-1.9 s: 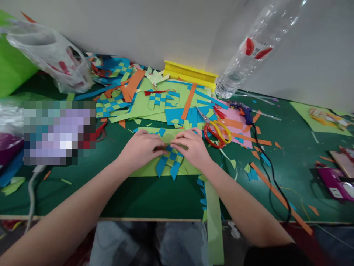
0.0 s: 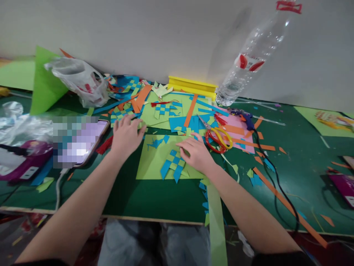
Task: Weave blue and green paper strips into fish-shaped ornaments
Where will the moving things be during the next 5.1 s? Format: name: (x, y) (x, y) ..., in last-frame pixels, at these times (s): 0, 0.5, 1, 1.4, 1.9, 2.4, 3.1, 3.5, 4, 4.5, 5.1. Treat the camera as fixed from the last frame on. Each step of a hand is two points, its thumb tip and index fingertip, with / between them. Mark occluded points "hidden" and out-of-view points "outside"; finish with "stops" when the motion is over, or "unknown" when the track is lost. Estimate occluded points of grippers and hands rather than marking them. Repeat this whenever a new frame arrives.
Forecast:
blue and green woven paper fish: (174, 163) (174, 163) (174, 163) (174, 163) (174, 163) (174, 163) (174, 151) (178, 123) stops
light green paper sheet: (169, 157) (169, 157) (169, 157) (169, 157) (169, 157) (172, 158) (171, 143) (178, 113) (174, 114) stops
left hand: (145, 126)/(143, 121) (132, 116)/(126, 110) (111, 99)/(112, 96) (128, 114)/(125, 109) (155, 130)/(152, 121) (166, 151)/(167, 134) (164, 127)/(168, 116) (169, 105)/(172, 94) (167, 133)/(168, 123) (164, 132)/(166, 124) (170, 138)/(172, 131)
right hand: (182, 148)/(175, 147) (182, 147)/(176, 147) (182, 147)/(176, 147) (179, 150)/(176, 149) (184, 144)/(182, 145) (197, 137)/(192, 137) (178, 155)/(173, 149) (176, 155)/(174, 139) (176, 151)/(177, 136) (177, 149)/(175, 137) (181, 149)/(178, 147)

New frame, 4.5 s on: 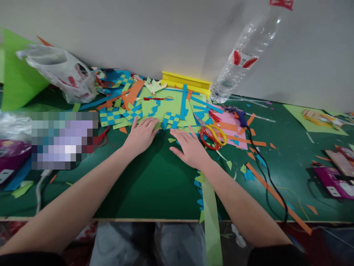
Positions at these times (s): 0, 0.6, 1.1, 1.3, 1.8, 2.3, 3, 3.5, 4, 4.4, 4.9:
blue and green woven paper fish: (171, 121) (171, 121) (172, 122) (172, 122) (172, 123) (171, 130) (167, 142) (166, 150) (168, 166) stops
left hand: (157, 129)/(160, 121) (164, 135)/(166, 128) (166, 137)/(169, 127) (166, 138)/(170, 127) (164, 135)/(168, 126) (166, 136)/(167, 132) (165, 147)/(171, 137) (168, 151)/(175, 135) (164, 148)/(166, 130) (139, 122)/(134, 109) (136, 122)/(133, 115)
right hand: (171, 147)/(169, 134) (175, 146)/(173, 144) (183, 139)/(183, 140) (180, 140)/(181, 136) (186, 138)/(185, 135) (187, 138)/(184, 134) (188, 138)/(180, 133) (187, 139)/(179, 133) (184, 138)/(180, 133) (182, 139)/(179, 133) (182, 140)/(178, 135)

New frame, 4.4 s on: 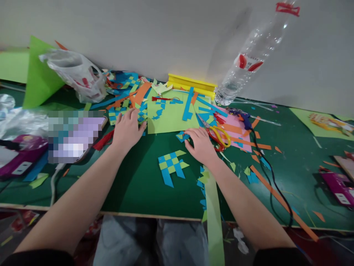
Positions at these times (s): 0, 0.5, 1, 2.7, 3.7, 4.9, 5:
woven paper fish with green fins: (116, 115) (116, 115) (116, 115) (116, 115) (116, 115) (125, 111) (126, 111)
blue and green woven paper fish: (141, 113) (141, 113) (140, 111) (134, 102) (172, 131) (175, 133) (175, 133)
left hand: (146, 122)/(141, 110) (142, 121)/(140, 115) (141, 119)/(140, 119) (136, 114)/(126, 95) (143, 122)/(136, 111) (131, 118)/(121, 111) (132, 118)/(121, 110)
right hand: (187, 140)/(184, 134) (187, 141)/(183, 135) (187, 140)/(182, 136) (187, 140)/(183, 136) (179, 146)/(176, 138) (183, 142)/(180, 138) (183, 142)/(180, 138)

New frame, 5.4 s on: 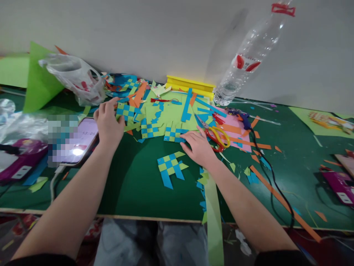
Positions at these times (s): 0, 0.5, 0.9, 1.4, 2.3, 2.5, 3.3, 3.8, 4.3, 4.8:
blue and green woven paper fish: (171, 167) (171, 167) (171, 167) (170, 167) (174, 167) (175, 167) (176, 164) (175, 162) (161, 162) (162, 160)
woven paper fish with green fins: (127, 112) (138, 110) (148, 136) (149, 143) (151, 150) (152, 150) (135, 162) (128, 162) (124, 163) (122, 165)
left hand: (123, 117)/(117, 98) (131, 116)/(107, 95) (145, 125)/(139, 115) (152, 134)/(147, 125) (156, 140)/(151, 138) (159, 153)/(158, 143) (145, 160)/(138, 153) (141, 158)/(135, 153) (144, 162)/(139, 155) (158, 161)/(157, 147)
right hand: (182, 142)/(179, 138) (182, 142)/(178, 138) (181, 145)/(178, 142) (171, 172)/(170, 154) (178, 164)/(174, 157) (180, 161)/(174, 157) (172, 174)/(170, 155) (171, 169)/(174, 158) (168, 176)/(161, 155) (180, 144)/(178, 134)

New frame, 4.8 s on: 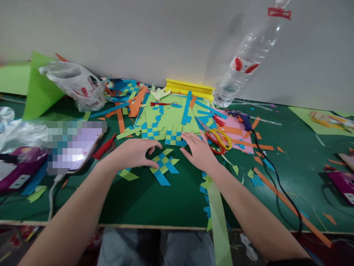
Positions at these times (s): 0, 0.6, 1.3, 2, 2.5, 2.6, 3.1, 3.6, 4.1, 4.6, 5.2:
blue and green woven paper fish: (164, 165) (159, 164) (159, 164) (159, 164) (159, 164) (159, 164) (159, 164) (159, 164) (153, 160) (156, 165) (156, 165)
blue and green woven paper fish: (174, 138) (178, 138) (181, 142) (180, 142) (185, 141) (185, 142) (183, 146) (184, 145) (176, 160) (176, 165) (179, 162)
left hand: (160, 166)/(158, 151) (155, 164)/(155, 152) (155, 165)/(154, 153) (154, 165)/(154, 153) (155, 165)/(155, 152) (155, 164)/(155, 152) (155, 164)/(155, 152) (159, 162)/(156, 151) (157, 156)/(151, 149) (153, 142)/(151, 130) (153, 137)/(149, 127)
right hand: (182, 147)/(180, 137) (184, 145)/(181, 143) (171, 166)/(169, 155) (171, 160)/(171, 144) (180, 147)/(181, 140) (181, 147)/(185, 141) (180, 152)/(180, 139) (180, 151)/(181, 137) (170, 163)/(174, 145) (174, 155)/(174, 145) (204, 132)/(203, 131)

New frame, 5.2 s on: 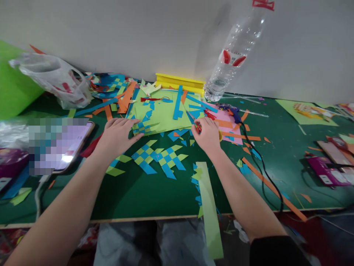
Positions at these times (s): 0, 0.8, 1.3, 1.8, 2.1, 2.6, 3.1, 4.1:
light green paper sheet: (163, 112) (163, 112) (163, 110) (162, 105) stops
blue and green checkered paper fish: (141, 128) (104, 155) stops
wide light green paper strip: (209, 207) (209, 207) (209, 207) (209, 207) (209, 207) (209, 207) (220, 199) hidden
red and yellow scissors: (206, 129) (207, 130) (207, 125) (204, 120) stops
left hand: (143, 133)/(139, 122) (161, 153)/(165, 140) (162, 155)/(166, 142) (162, 155)/(167, 141) (161, 156)/(166, 142) (161, 155)/(165, 141) (159, 154)/(164, 140) (163, 154)/(171, 140)
right hand: (194, 125)/(193, 125) (186, 136)/(196, 121) (183, 130)/(193, 117) (183, 124)/(189, 113) (185, 127)/(186, 133) (186, 137)/(188, 139) (193, 167)/(204, 169) (185, 141)/(186, 132)

